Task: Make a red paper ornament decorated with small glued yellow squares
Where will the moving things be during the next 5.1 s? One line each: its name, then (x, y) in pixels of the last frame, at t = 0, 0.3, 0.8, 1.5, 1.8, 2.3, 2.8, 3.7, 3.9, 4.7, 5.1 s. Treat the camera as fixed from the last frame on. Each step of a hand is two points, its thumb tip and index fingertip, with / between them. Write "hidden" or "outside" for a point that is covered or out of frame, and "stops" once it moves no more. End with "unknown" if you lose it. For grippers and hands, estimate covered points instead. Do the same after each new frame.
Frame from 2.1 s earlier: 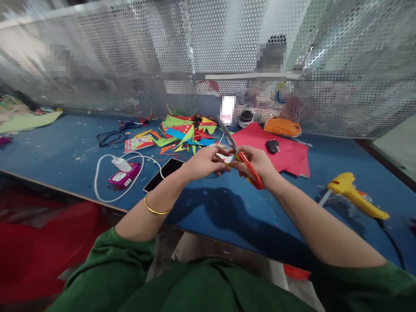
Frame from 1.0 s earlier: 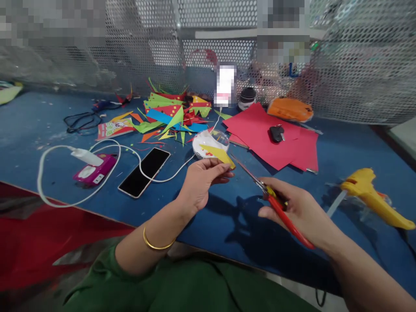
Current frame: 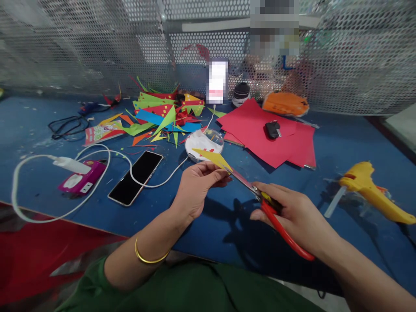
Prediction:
yellow paper strip: (214, 159) (215, 158) (215, 159) (216, 159) (216, 159) (216, 160) (219, 162) (222, 162) (222, 163) (226, 169) (226, 169)
left hand: (230, 170)/(225, 172) (231, 170)/(227, 173) (230, 171)/(227, 171) (223, 163)/(221, 166) (224, 165)/(221, 167) (226, 167)/(222, 170) (228, 170)/(223, 173) (223, 162)/(220, 165) (222, 162)/(220, 166) (226, 167)/(222, 172) (225, 165)/(223, 170)
right hand: (249, 211)/(247, 192) (249, 211)/(247, 194) (249, 211)/(249, 200) (253, 212)/(246, 198) (253, 212)/(246, 199) (270, 233)/(246, 201) (254, 221)/(248, 206) (253, 215)/(251, 206) (253, 216)/(249, 204) (252, 220)/(249, 207) (251, 217)/(249, 208)

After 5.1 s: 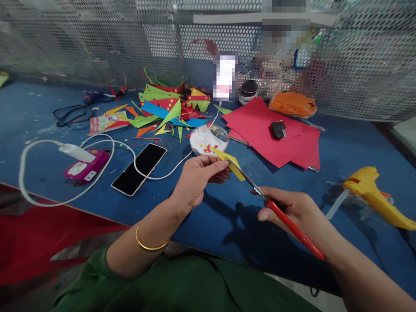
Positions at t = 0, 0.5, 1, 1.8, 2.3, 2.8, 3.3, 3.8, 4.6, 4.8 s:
scissors with red and yellow handles: (264, 199) (264, 199) (262, 198) (262, 198) (262, 199) (262, 201) (269, 194) (280, 183) (272, 188) (270, 187)
yellow paper strip: (231, 165) (231, 164) (234, 168) (234, 169) (235, 172) (236, 172) (237, 172) (244, 179) (224, 164) (217, 160)
left hand: (230, 160)/(227, 165) (226, 157)/(224, 161) (229, 162)/(227, 164) (227, 156)/(224, 160) (229, 160)/(227, 163) (229, 161)/(227, 164) (231, 161)/(228, 165) (238, 167)/(236, 171) (243, 172)/(240, 171) (236, 165)/(235, 164)
right hand: (253, 213)/(251, 204) (255, 214)/(252, 204) (256, 219)/(249, 199) (251, 213)/(251, 202) (252, 218)/(250, 199) (249, 216)/(252, 208) (253, 202)/(254, 195) (255, 193)/(257, 180) (257, 198)/(258, 178) (257, 203)/(259, 176)

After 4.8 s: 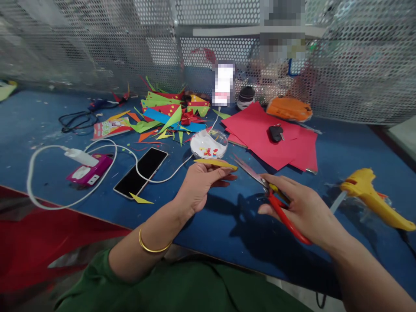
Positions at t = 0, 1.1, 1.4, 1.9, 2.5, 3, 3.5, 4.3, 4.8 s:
scissors with red and yellow handles: (268, 189) (266, 193) (267, 193) (267, 193) (277, 186) (270, 185) (280, 183) (282, 183) (282, 180)
yellow paper strip: (216, 163) (211, 166) (212, 165) (215, 161) (222, 164) (239, 183) (249, 177) (252, 175) (252, 173)
yellow triangular paper scrap: (140, 199) (140, 199) (140, 199) (140, 199) (140, 199) (140, 199) (142, 202) (229, 185) hidden
left hand: (235, 168)/(234, 167) (232, 175)/(230, 173) (234, 174)/(231, 172) (235, 173)/(231, 172) (235, 171)/(234, 174) (254, 193)/(252, 193) (139, 197)/(142, 197) (224, 184)/(226, 180) (207, 149)/(206, 153)
right hand: (256, 205)/(257, 179) (259, 209)/(259, 181) (260, 209)/(259, 181) (259, 206)/(259, 185) (261, 195)/(261, 181) (251, 199)/(254, 181) (258, 193)/(262, 176) (258, 193)/(263, 175) (260, 189)/(262, 175)

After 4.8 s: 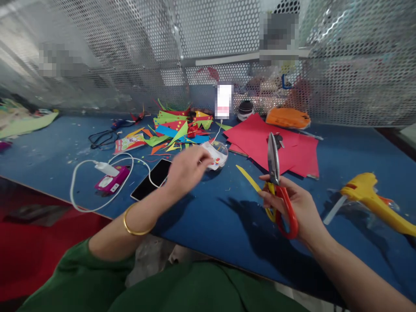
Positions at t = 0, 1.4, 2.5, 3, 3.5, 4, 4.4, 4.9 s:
scissors with red and yellow handles: (276, 185) (273, 185) (268, 187) (263, 191) (263, 191) (263, 191) (273, 183) (268, 188)
yellow paper strip: (249, 179) (245, 180) (224, 163) (222, 165) (222, 164) (223, 165) (233, 171) (240, 178)
left hand: (210, 159)/(209, 162) (252, 181)/(248, 189) (233, 169)/(233, 168) (234, 171)/(237, 171) (237, 171)/(238, 171) (238, 171)/(238, 170) (240, 177)/(240, 176) (247, 184)/(247, 184)
right hand: (256, 193)/(260, 180) (254, 194)/(258, 181) (256, 201)/(257, 179) (255, 202)/(256, 180) (255, 202)/(257, 181) (255, 201)/(257, 183) (255, 191)/(256, 180) (254, 194)/(255, 181)

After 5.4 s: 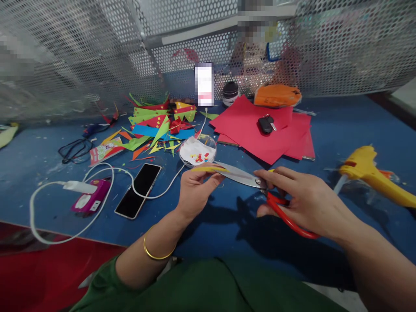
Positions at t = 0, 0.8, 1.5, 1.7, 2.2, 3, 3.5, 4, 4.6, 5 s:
scissors with red and yellow handles: (265, 187) (266, 189) (266, 189) (265, 189) (264, 189) (267, 177) (266, 185) (269, 178) (268, 181) (259, 184)
yellow paper strip: (208, 169) (209, 170) (210, 169) (210, 169) (209, 168) (236, 178) (235, 186) (235, 182) (216, 166) (206, 162)
left hand: (226, 173)/(226, 172) (228, 175)/(230, 175) (227, 174)/(231, 175) (226, 174)/(229, 179) (228, 174)/(230, 173) (245, 188)/(247, 181) (252, 195)/(251, 191) (248, 192)/(246, 188) (230, 172)/(226, 173) (221, 168)/(218, 168)
right hand: (257, 207)/(255, 175) (258, 207)/(256, 178) (258, 207)/(257, 177) (258, 206)/(256, 177) (257, 207)/(255, 177) (249, 188)/(248, 178) (251, 193)/(254, 196) (248, 194)/(252, 175) (252, 194)/(255, 172) (250, 203)/(252, 176)

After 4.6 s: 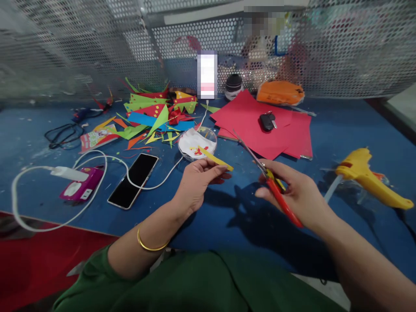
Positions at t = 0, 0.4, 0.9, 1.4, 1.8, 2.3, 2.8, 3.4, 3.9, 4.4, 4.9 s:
scissors with red and yellow handles: (267, 177) (258, 180) (257, 182) (257, 183) (258, 185) (258, 186) (258, 185) (266, 177) (257, 165) (253, 170) (272, 177)
yellow paper strip: (216, 159) (206, 154) (207, 156) (207, 157) (206, 156) (206, 156) (207, 155) (216, 159) (225, 168) (227, 181) (207, 173)
left hand: (230, 165)/(226, 167) (221, 161)/(218, 161) (224, 164)/(222, 160) (226, 165)/(224, 161) (226, 165)/(224, 162) (226, 165)/(224, 163) (226, 165)/(223, 163) (223, 162)/(224, 165) (232, 169)/(232, 174) (215, 171)/(216, 163) (207, 173)/(211, 177)
right hand: (251, 189)/(254, 167) (248, 197)/(250, 171) (249, 198)/(250, 170) (248, 202)/(249, 175) (247, 210)/(248, 177) (249, 202)/(246, 177) (248, 201)/(247, 177) (252, 187)/(253, 174) (238, 179)/(243, 162) (235, 187)/(239, 167) (256, 188)/(262, 173)

